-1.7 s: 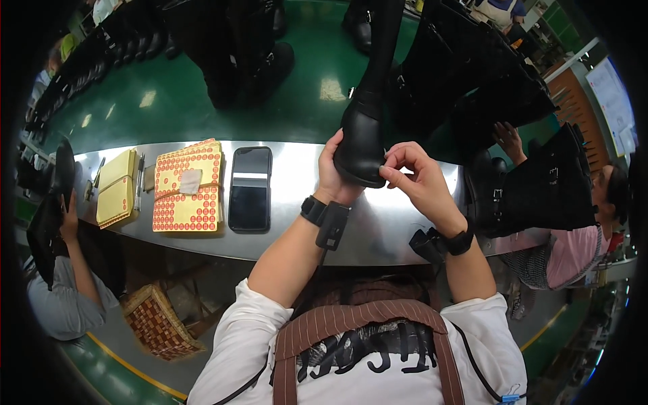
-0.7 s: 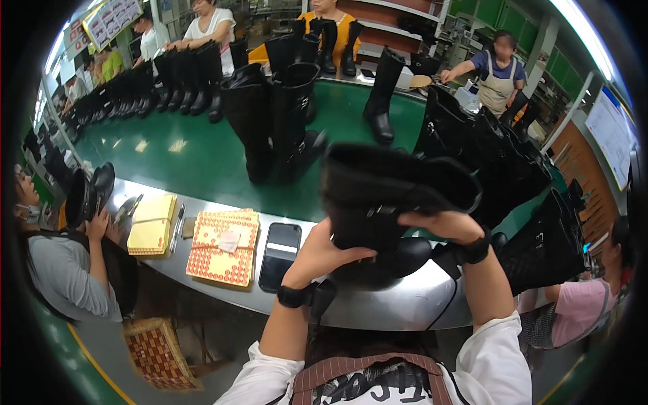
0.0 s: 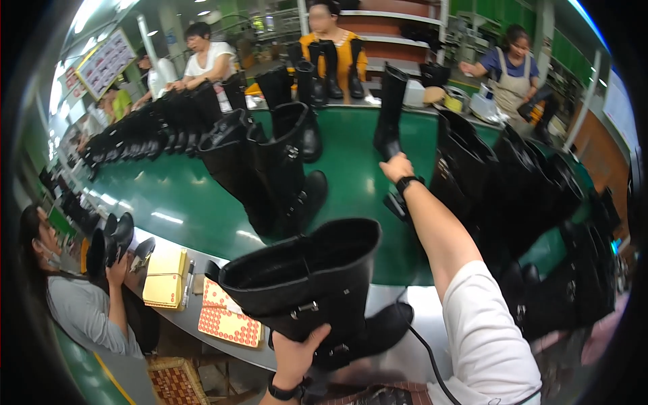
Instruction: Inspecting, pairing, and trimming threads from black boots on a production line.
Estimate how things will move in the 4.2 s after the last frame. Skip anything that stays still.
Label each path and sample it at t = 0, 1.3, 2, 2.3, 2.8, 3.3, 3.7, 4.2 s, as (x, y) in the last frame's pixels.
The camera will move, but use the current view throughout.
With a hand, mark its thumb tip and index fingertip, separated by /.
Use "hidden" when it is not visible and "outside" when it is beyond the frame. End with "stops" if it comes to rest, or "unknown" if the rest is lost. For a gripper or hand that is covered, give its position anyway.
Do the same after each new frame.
black quilted buckle boot: (319, 299) (278, 298) (331, 314) (277, 283) (344, 95) (363, 111) (373, 138) (373, 138)
black quilted buckle boot: (390, 113) (366, 178) (402, 346) (363, 324) (337, 47) (332, 98) hidden hidden
left hand: (326, 325)/(313, 312) (287, 344)/(269, 312) (314, 342)/(307, 313) (284, 306)/(268, 281) (353, 104)/(328, 113) (353, 132)/(338, 127) (389, 125)/(385, 114) (501, 336)/(504, 300)
right hand: (380, 165)/(398, 156) (391, 196)/(386, 207) (430, 332)/(410, 306) (457, 332)/(452, 322) (445, 332)/(439, 327) (440, 335)/(433, 332) (441, 337)/(436, 329) (516, 343)/(539, 324)

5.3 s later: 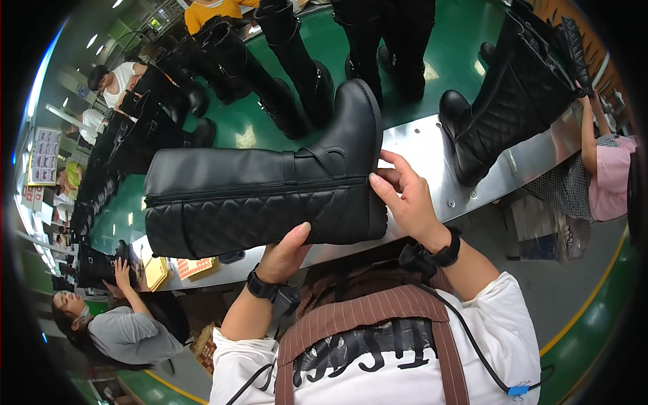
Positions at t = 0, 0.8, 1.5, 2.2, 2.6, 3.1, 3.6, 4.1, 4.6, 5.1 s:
black quilted buckle boot: (273, 194) (234, 221) (239, 239) (210, 183) (204, 180) stops
black quilted buckle boot: (506, 101) (506, 101) (506, 101) (509, 99) (482, 132) (477, 144) (476, 151) (475, 157) (458, 125) (422, 138)
left hand: (304, 232)/(313, 203) (298, 261)/(288, 233) (318, 259)/(305, 229) (256, 206)/(250, 202) (341, 200)/(330, 178) (390, 151)/(377, 132) (379, 157)/(352, 124) (358, 151)/(342, 123) (334, 196)/(331, 184) (318, 191)/(299, 157)
right hand: (372, 179)/(376, 155) (386, 158)/(384, 122) (385, 156)/(378, 138) (475, 146)/(491, 133) (507, 139)/(486, 126) (502, 165)/(479, 138) (505, 180)/(484, 153) (510, 190)/(488, 161) (467, 165)/(467, 141) (464, 146)/(433, 133)

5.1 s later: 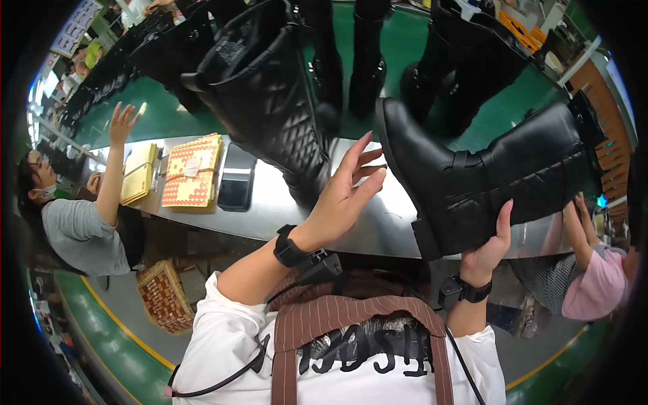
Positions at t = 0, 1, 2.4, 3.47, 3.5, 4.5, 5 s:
black quilted buckle boot: (275, 109) (266, 109) (468, 242) (398, 61) (396, 61) (395, 75) (392, 66)
black quilted buckle boot: (486, 182) (501, 166) (473, 142) (493, 101) (491, 101) (482, 106) (478, 95)
left hand: (383, 182)/(369, 139) (321, 184)/(307, 161) (402, 219)/(414, 161) (341, 157)/(373, 149) (340, 157)/(372, 148) (339, 154)/(365, 143) (339, 156)/(360, 144)
right hand: (511, 205)/(491, 181) (440, 228)/(451, 201) (460, 177)/(457, 152) (491, 201)/(466, 180) (491, 200)/(466, 180) (491, 194)/(467, 177) (484, 192)/(461, 176)

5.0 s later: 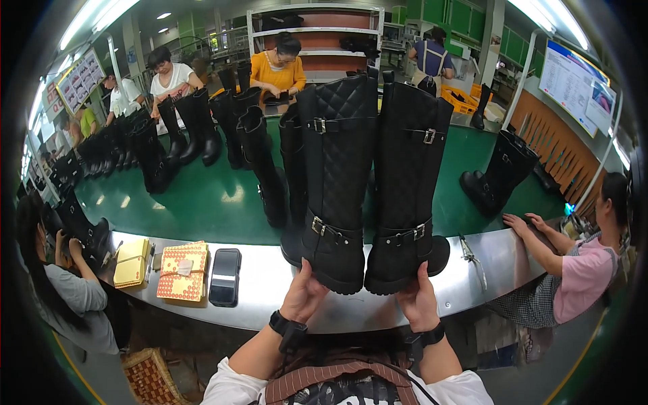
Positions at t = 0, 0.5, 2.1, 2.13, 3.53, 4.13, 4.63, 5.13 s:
black quilted buckle boot: (336, 182) (334, 198) (378, 237) (389, 243) (368, 254) stops
black quilted buckle boot: (407, 187) (393, 217) (339, 197) (355, 204) (419, 240) stops
left hand: (303, 259)/(319, 248) (301, 255)/(319, 245) (342, 269)/(333, 244) (347, 271)/(336, 242) (192, 296)/(185, 290) (188, 289)/(182, 288) (198, 264)/(192, 264) (380, 248)/(379, 242)
right hand: (425, 262)/(406, 256) (429, 259)/(411, 251) (422, 267)/(420, 252) (418, 269)/(421, 252) (466, 267)/(465, 263) (469, 269)/(469, 265) (479, 275)/(483, 277) (458, 290)/(468, 292)

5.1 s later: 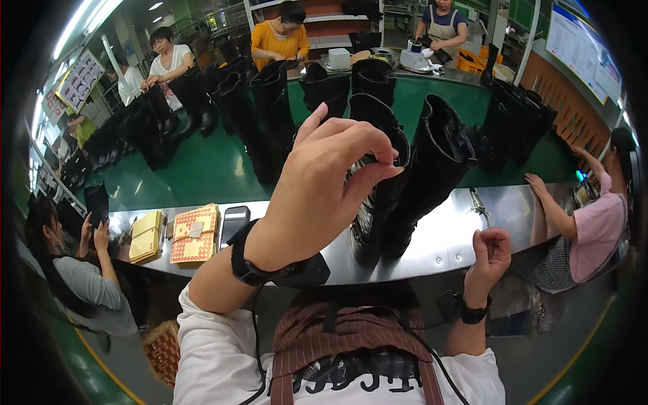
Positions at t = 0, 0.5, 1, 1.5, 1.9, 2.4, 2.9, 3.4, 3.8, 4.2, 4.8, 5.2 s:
black quilted buckle boot: (379, 192) (379, 192) (401, 177) (438, 96) (395, 57) (366, 47) stops
black quilted buckle boot: (425, 172) (425, 172) (427, 116) (463, 91) (407, 44) (375, 46) stops
round red sticker: (395, 162) (390, 171) (446, 153) hidden hidden hidden hidden hidden hidden hidden hidden hidden
black quilted buckle boot: (324, 89) (324, 89) (324, 89) (324, 89) (324, 89) (324, 89) (324, 89) (293, 116) (327, 156) (306, 177) (300, 147) (312, 209)
black quilted buckle boot: (373, 79) (373, 79) (373, 79) (373, 79) (373, 79) (373, 79) (373, 79) (331, 108) (366, 135) (464, 148) (477, 175) (477, 175)
left hand: (384, 170)/(382, 161) (289, 136)/(278, 107) (378, 215)/(376, 197) (326, 217)/(333, 222) (315, 218)/(328, 221) (316, 214)/(330, 217) (317, 209)/(331, 213) (329, 206)/(330, 201) (358, 215)/(323, 165) (326, 224)/(322, 200) (328, 195)/(314, 145) (309, 305)/(320, 283)
right hand: (474, 236)/(483, 239) (442, 228)/(477, 151) (421, 182)/(453, 162) (462, 47)/(471, 44) (401, 66)/(412, 56) (401, 60)/(407, 51) (318, 106)/(332, 80) (332, 87)/(353, 83) (393, 177)/(375, 125) (512, 150)/(500, 119) (470, 193)/(467, 172) (326, 200)/(328, 176)

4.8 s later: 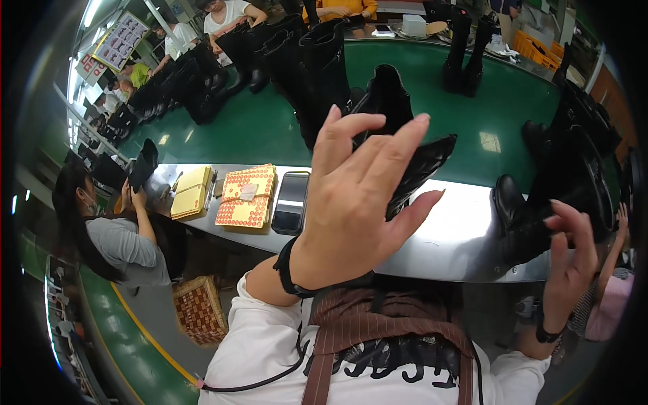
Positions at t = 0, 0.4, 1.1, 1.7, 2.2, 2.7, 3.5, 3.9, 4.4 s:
black quilted buckle boot: (400, 132) (399, 207) (400, 147) (378, 150) (374, 146) (400, 148) (370, 152) (376, 148) (381, 150)
left hand: (423, 196)/(421, 135) (375, 316)/(395, 298) (376, 136)/(383, 78) (388, 210)/(367, 176) (393, 230)/(391, 212) (395, 234)/(389, 205) (395, 231)/(380, 207) (395, 232)/(380, 203) (402, 229)/(395, 208)
right hand: (560, 229)/(559, 200) (405, 187)/(409, 160) (433, 161)/(433, 153) (416, 221)/(418, 221) (409, 218)/(407, 231) (448, 181)/(438, 197) (433, 204)/(447, 187) (412, 157)/(418, 172) (434, 126)/(437, 169)

